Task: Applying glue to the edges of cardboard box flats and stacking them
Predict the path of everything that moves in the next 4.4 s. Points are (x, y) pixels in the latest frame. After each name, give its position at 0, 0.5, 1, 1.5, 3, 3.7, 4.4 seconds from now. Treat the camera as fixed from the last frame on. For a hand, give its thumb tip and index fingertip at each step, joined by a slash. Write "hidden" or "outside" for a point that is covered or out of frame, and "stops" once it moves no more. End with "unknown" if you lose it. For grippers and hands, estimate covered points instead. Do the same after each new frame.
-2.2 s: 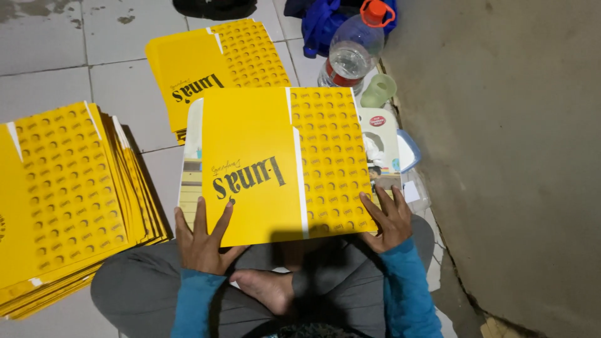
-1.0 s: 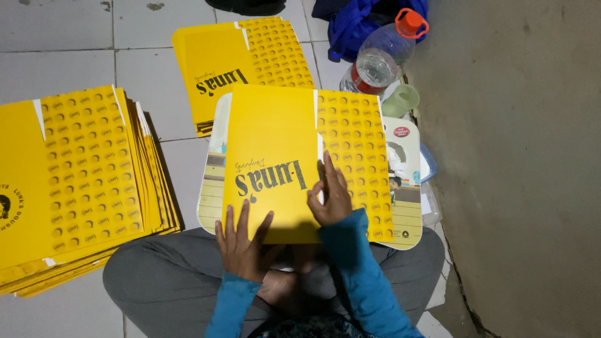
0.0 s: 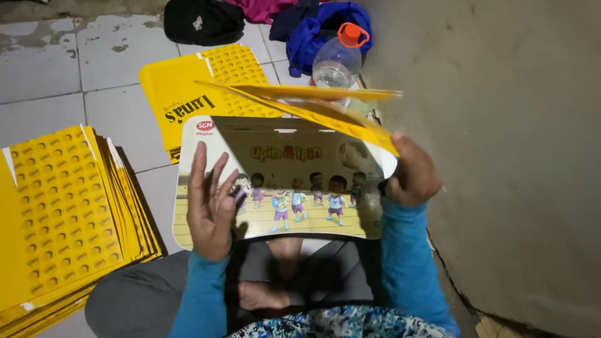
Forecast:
yellow Luna's cardboard box flat: (305, 105) (316, 143) (313, 155) (311, 157) stops
left hand: (227, 198)/(197, 154) (255, 189)/(251, 170) (279, 219)/(282, 218) (274, 218)/(272, 211) (269, 219)/(268, 211) (265, 225)/(264, 214) (275, 238)/(278, 244)
right hand: (386, 183)/(390, 145) (378, 182)/(360, 168) (348, 225)/(341, 213) (367, 226)/(368, 209) (376, 217)/(387, 199) stops

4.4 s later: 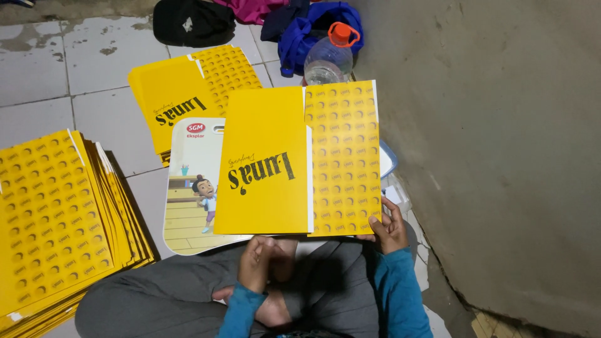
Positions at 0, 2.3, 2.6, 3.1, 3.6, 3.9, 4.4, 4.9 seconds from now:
yellow Luna's cardboard box flat: (300, 160) (221, 174) (204, 191) (150, 217) outside outside outside outside
yellow Luna's cardboard box flat: (38, 223) (38, 223) (38, 223) (38, 223) (38, 223) (38, 223) (38, 223) outside
left hand: (270, 240)/(273, 246) (258, 251)/(255, 234) (244, 262)/(230, 240) (220, 285)/(212, 266) outside/(157, 333) outside outside (122, 256)/(95, 247)
right hand: (370, 219)/(379, 200) (323, 229)/(330, 201) (308, 241)/(315, 206) (281, 249)/(288, 212) (187, 291)/(176, 269) (166, 306)/(155, 288) (170, 298)/(164, 281) (132, 255)/(123, 243)

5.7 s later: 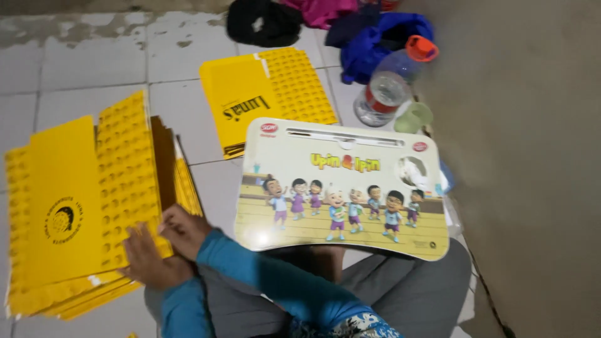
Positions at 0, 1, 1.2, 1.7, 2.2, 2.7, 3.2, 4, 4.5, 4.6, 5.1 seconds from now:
yellow Luna's cardboard box flat: (94, 192) (570, 146) (596, 200) (538, 167) (385, 174) (449, 171) (520, 160) (527, 159) (548, 154) (544, 155) (541, 155)
small glue brush: hidden hidden (451, 215) (451, 215) (451, 215) (425, 222) (456, 219) (436, 184) (442, 183) (443, 184) (434, 188)
left hand: (166, 244)/(137, 226) (264, 224)/(255, 196) (310, 242)/(306, 227) (316, 258)/(323, 265) (287, 264)/(288, 259) (295, 250)/(288, 233) (330, 244)/(314, 228) (336, 248)/(332, 236) (342, 246)/(336, 234) stops
right hand: (161, 227)/(163, 222) (442, 203)/(438, 199) (409, 241)/(423, 224) (390, 243)/(383, 229) (440, 249)/(426, 237) (424, 234)/(431, 234) (466, 220)/(462, 217) (441, 184)/(438, 180) (452, 186)/(449, 183) (455, 186)/(452, 185) (444, 186)/(439, 186)

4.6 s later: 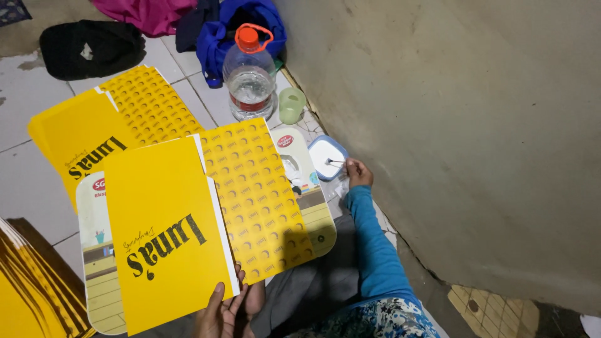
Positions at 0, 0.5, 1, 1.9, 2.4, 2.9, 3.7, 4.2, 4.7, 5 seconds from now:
small glue brush: (338, 161) (330, 169) (334, 166) (361, 171) (271, 194) (237, 194) (230, 209) (215, 180) (222, 204) (214, 173)
left hand: (222, 284)/(222, 266) (225, 283)/(227, 266) (224, 280)/(223, 263) (231, 280)/(231, 265) (240, 275)/(237, 279) (240, 275)/(239, 273) (239, 281)/(240, 268) (242, 278)/(242, 290) (242, 276)/(240, 299) (243, 270)/(250, 288)
right hand: (349, 160)/(347, 159) (337, 165)/(334, 165) (346, 161)/(342, 162) (376, 159)/(371, 162) (294, 176)/(292, 179) (250, 175)/(248, 179) (234, 189)/(234, 197) (217, 166)/(222, 169) (223, 191)/(224, 193) (212, 160)/(212, 167)

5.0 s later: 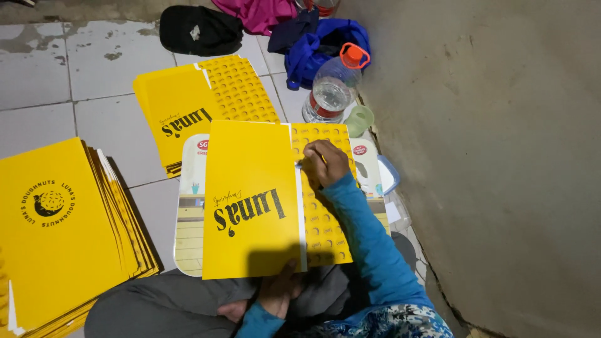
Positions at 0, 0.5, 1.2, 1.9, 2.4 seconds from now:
small glue brush: (305, 160) (307, 189) (306, 195) (306, 198) (305, 190)
left hand: (299, 253)/(302, 271) (298, 247)/(299, 262) (292, 258)/(291, 244) unknown
right hand: (309, 148)/(305, 154) (311, 170)/(308, 180) (312, 187)/(305, 197) (319, 193)/(310, 199) (316, 185)/(308, 188)

